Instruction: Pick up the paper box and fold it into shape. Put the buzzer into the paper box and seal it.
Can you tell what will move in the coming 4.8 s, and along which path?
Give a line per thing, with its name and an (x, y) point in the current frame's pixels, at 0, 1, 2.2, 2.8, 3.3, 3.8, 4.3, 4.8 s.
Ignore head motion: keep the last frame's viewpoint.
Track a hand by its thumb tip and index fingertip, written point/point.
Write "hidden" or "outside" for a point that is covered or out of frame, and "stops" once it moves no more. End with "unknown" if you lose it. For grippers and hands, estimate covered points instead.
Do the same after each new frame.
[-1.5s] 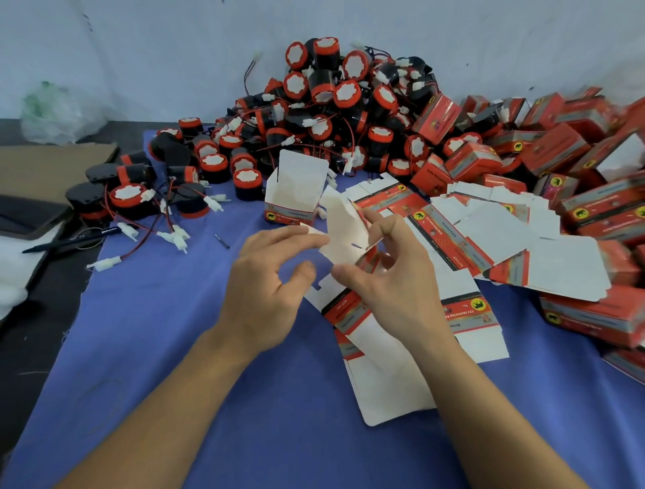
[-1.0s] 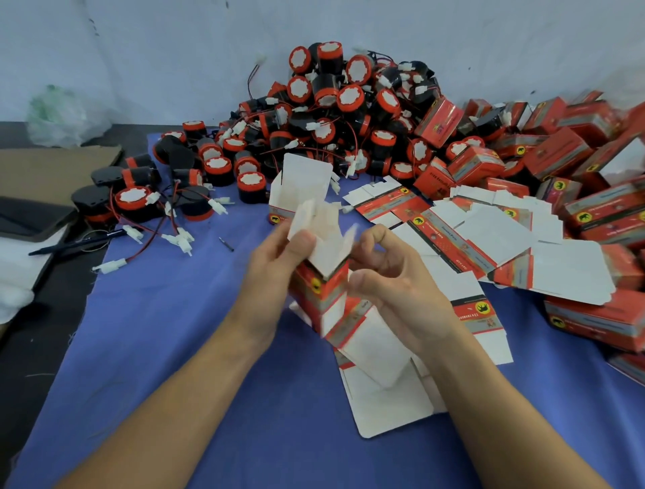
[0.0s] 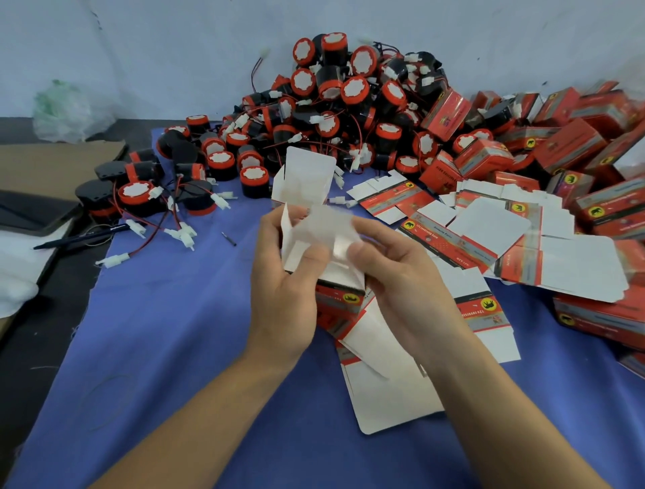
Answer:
red and white paper box: (324, 272) (346, 287) (310, 251) (297, 244) (301, 244) (303, 246) (305, 246) (306, 259)
red and black buzzer: hidden hidden hidden hidden hidden (373, 245) (344, 232) (303, 212)
left hand: (320, 247)/(313, 214) (332, 269)/(348, 242) (277, 228)/(293, 215) (265, 224)/(281, 208) (269, 224)/(284, 212) (266, 228)/(286, 215) (267, 228)/(291, 217) (269, 231)/(300, 234)
right hand: (343, 246)/(337, 221) (346, 272)/(343, 236) (369, 203)/(360, 189) (352, 158)/(353, 156) (349, 146)/(351, 142) (456, 210)/(442, 157) (376, 239)/(380, 220) (288, 225)/(305, 190)

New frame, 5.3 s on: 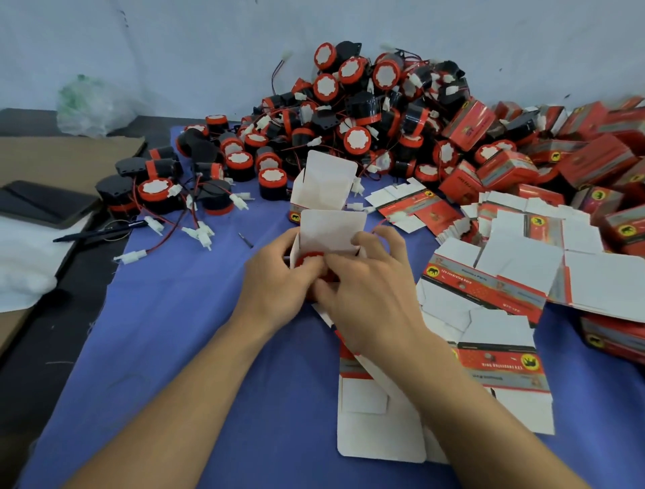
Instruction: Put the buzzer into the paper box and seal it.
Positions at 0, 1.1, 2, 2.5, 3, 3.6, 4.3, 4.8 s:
red and white paper box: (329, 257) (337, 282) (336, 276) (340, 280) (343, 277) (341, 278) (340, 287) (346, 291)
red and black buzzer: (316, 264) (323, 282) (326, 279) (329, 282) (331, 280) (330, 278) hidden hidden
left hand: (319, 254)/(330, 234) (330, 268)/(344, 251) (330, 272)/(337, 244) (335, 273)/(348, 252) (336, 266)/(341, 234) (334, 265)/(334, 235) (336, 273)/(342, 250) (336, 307)/(346, 268)
right hand: (323, 269)/(328, 274) (397, 227)/(394, 228) (364, 273)/(351, 276) (370, 260)/(364, 258) (354, 262)/(365, 247) (358, 256)/(348, 258) (354, 269)/(337, 254) (355, 309)/(342, 265)

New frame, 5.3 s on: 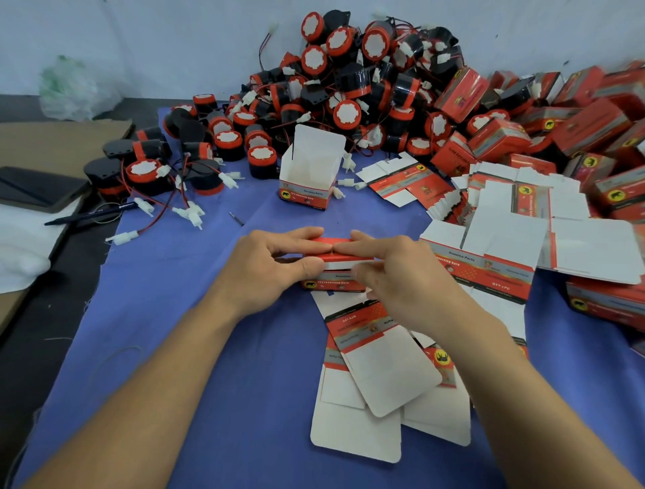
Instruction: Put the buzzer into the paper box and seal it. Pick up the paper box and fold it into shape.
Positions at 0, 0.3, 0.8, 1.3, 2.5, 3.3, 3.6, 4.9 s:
red and white paper box: (336, 265) (333, 266) (333, 264) (625, 47) (554, 153) stops
red and white paper box: (373, 341) (373, 341) (373, 341) (373, 341) (369, 243) (356, 284) (360, 273) (321, 249)
stack of flat box blanks: (383, 405) (383, 405) (383, 405) (383, 405) (381, 251) (410, 242) (439, 244) (439, 244)
flat red and white box blank: (482, 260) (482, 260) (482, 260) (482, 260) (390, 182) (395, 186) stops
left hand: (321, 260)/(332, 238) (319, 266)/(329, 251) (320, 273)/(331, 252) (314, 244)/(313, 212) (361, 294)/(346, 225) (329, 278)/(348, 242) (300, 285)/(329, 219) (288, 227)/(304, 226)
right hand: (355, 264)/(327, 241) (356, 276)/(328, 239) (339, 282)/(337, 243) (590, 111)/(544, 140) (435, 205)/(430, 178) (369, 272)/(366, 271) (334, 295)/(357, 281) (346, 253)/(350, 188)

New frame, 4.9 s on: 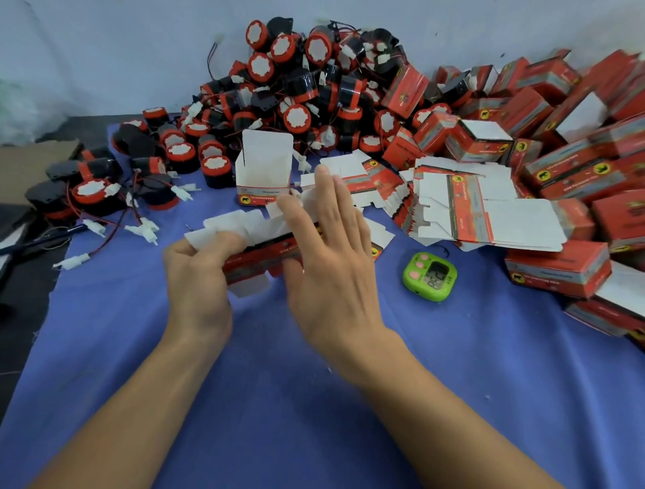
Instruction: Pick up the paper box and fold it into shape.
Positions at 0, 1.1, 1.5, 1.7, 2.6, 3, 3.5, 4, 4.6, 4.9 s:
red and white paper box: (260, 252) (269, 262) (254, 248) (268, 248) (288, 272) (295, 270) (310, 259) (306, 266) (316, 259) (334, 260)
left hand: (237, 234)/(252, 231) (262, 246)/(269, 253) (258, 249)/(252, 194) (290, 252)/(292, 211) (271, 272)/(296, 221) (280, 278)/(304, 219) (297, 248)/(305, 233) (285, 256)/(302, 233) (287, 239)/(303, 213) (295, 236)/(321, 242)
right hand: (297, 254)/(293, 191) (316, 269)/(296, 219) (279, 265)/(268, 271) (280, 262)/(269, 266) (318, 271)/(276, 272) (310, 265)/(301, 210) (327, 261)/(321, 236) (316, 244)/(301, 236) (329, 252)/(312, 228) (337, 242)/(332, 222)

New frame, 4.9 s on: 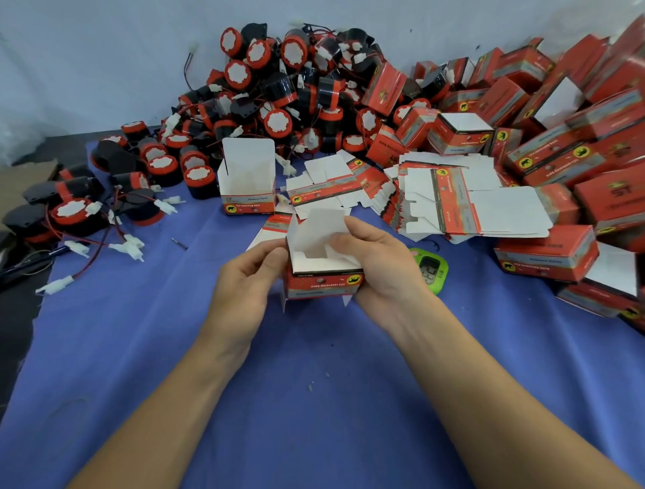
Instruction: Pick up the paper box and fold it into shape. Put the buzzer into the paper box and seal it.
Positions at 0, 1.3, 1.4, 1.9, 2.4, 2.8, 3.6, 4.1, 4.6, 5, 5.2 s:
red and white paper box: (322, 262) (301, 280) (302, 279) (308, 286) (293, 245) (256, 248) (270, 245) (272, 245) (270, 253) (279, 251) (282, 248)
red and black buzzer: hidden hidden hidden hidden hidden hidden (325, 102) (313, 107) (264, 232) (269, 252) (270, 252)
left hand: (281, 241)/(308, 245) (291, 270)/(293, 230) (291, 262)/(291, 231) (293, 259)/(295, 244) (260, 236)/(270, 216) (241, 248)/(233, 214) (251, 248)/(253, 231) (258, 247)/(260, 232) (254, 264)/(274, 229) (278, 249)/(271, 228) (280, 249)/(271, 228)
right hand: (324, 244)/(317, 224) (300, 264)/(288, 246) (310, 239)/(292, 248) (315, 237)/(284, 250) (308, 286)/(271, 238) (317, 234)/(302, 199) (310, 107)/(343, 77) (329, 142)/(291, 58) (283, 258)/(257, 215) (299, 236)/(281, 213) (331, 269)/(340, 274)

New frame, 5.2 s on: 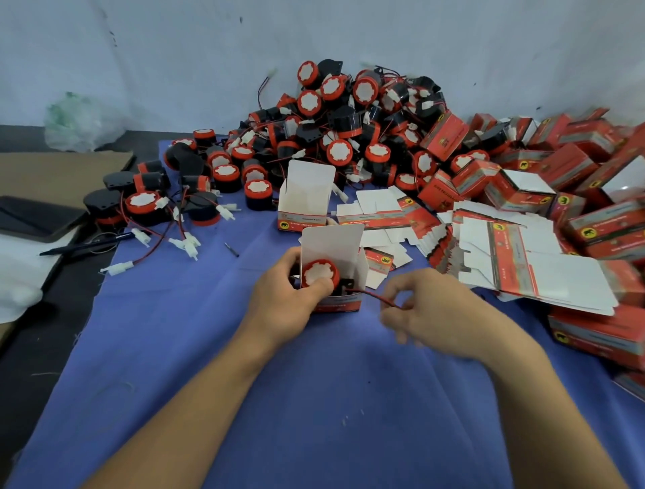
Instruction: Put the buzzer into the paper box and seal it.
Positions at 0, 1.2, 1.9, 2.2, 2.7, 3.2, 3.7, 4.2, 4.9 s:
red and white paper box: (333, 274) (330, 278) (323, 281) (325, 282) (327, 282) (325, 285) (328, 285) (324, 292) (329, 303)
red and black buzzer: (321, 276) (320, 285) (311, 284) (314, 284) (316, 283) (316, 286) (322, 288) (316, 294) hidden
left hand: (331, 275)/(325, 252) (332, 282)/(328, 248) (343, 286)/(317, 231) (329, 286)/(324, 242) (328, 281)/(326, 240) (326, 288)/(327, 248) (330, 289)/(333, 262) (318, 266)/(325, 268) (297, 308)/(334, 286)
right hand: (378, 305)/(386, 311) (366, 312)/(344, 303) (359, 271)/(357, 256) (345, 276)/(337, 279) (330, 286)/(337, 285) (353, 279)/(348, 266) (342, 270)/(338, 290) (349, 280)/(334, 267) (360, 290)/(331, 281)

